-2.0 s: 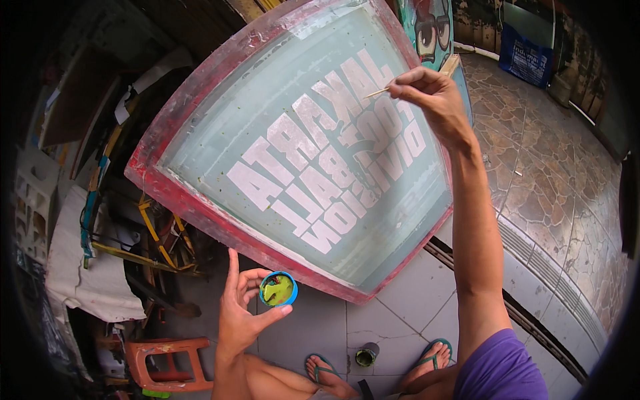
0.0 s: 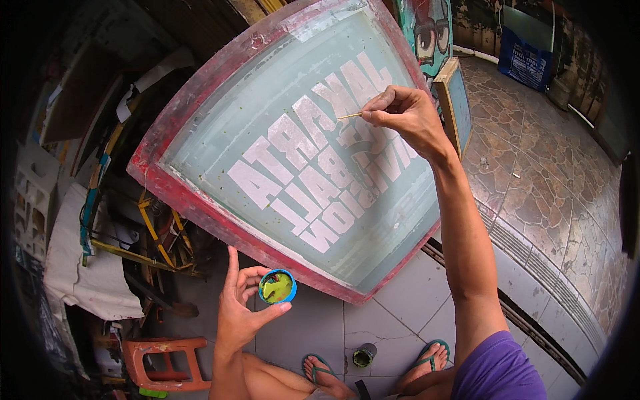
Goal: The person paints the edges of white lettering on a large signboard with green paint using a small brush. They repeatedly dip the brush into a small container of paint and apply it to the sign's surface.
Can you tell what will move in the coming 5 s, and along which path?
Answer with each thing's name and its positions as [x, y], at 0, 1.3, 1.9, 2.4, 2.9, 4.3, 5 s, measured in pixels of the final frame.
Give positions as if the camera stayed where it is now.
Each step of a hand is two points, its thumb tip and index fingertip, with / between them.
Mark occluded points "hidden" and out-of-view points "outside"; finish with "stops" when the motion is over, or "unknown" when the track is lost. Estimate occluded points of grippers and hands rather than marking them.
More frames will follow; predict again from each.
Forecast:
blue jar lid with green paint: hidden [266, 296] [255, 296] [252, 297] [255, 299] [218, 290] [149, 296]
thin wooden stick: [352, 115] [341, 202] [260, 276] [229, 304] [223, 309] [189, 297] [286, 309]
right hand: [369, 116]/[370, 114] [372, 204]/[373, 204] [309, 268]/[313, 260] [274, 297]/[269, 286] [265, 308]/[268, 294] [242, 294]/[250, 285] [298, 306]/[306, 306]

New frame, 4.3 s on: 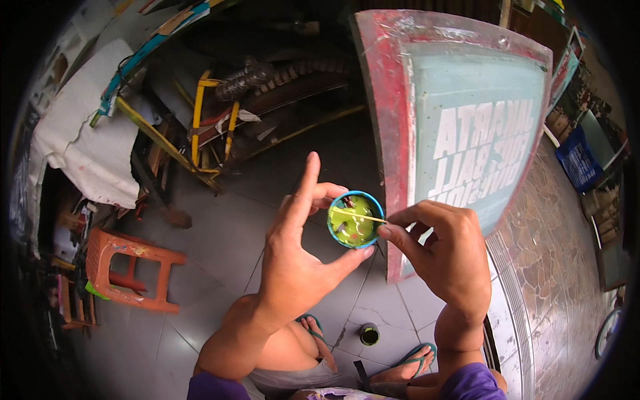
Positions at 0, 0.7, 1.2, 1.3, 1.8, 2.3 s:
blue jar lid with green paint: [356, 219] [203, 189] [325, 304] [337, 314] [325, 303] [249, 269]
thin wooden stick: [360, 216] [318, 261] [330, 279] [330, 279] [330, 279] hidden
small dark paint jar: [369, 334] [369, 334] [369, 334] [369, 334] [351, 321] [289, 286]
left hand: [363, 249]/[315, 155] [222, 206]/[169, 158] [327, 316]/[327, 285] [338, 326]/[341, 295] [325, 321]/[324, 287] [272, 297]/[264, 242]
right hand: [387, 234]/[400, 227] [325, 262]/[330, 265] [378, 314]/[363, 299] [395, 333]/[372, 314] [352, 336]/[350, 309] [274, 313]/[278, 262]

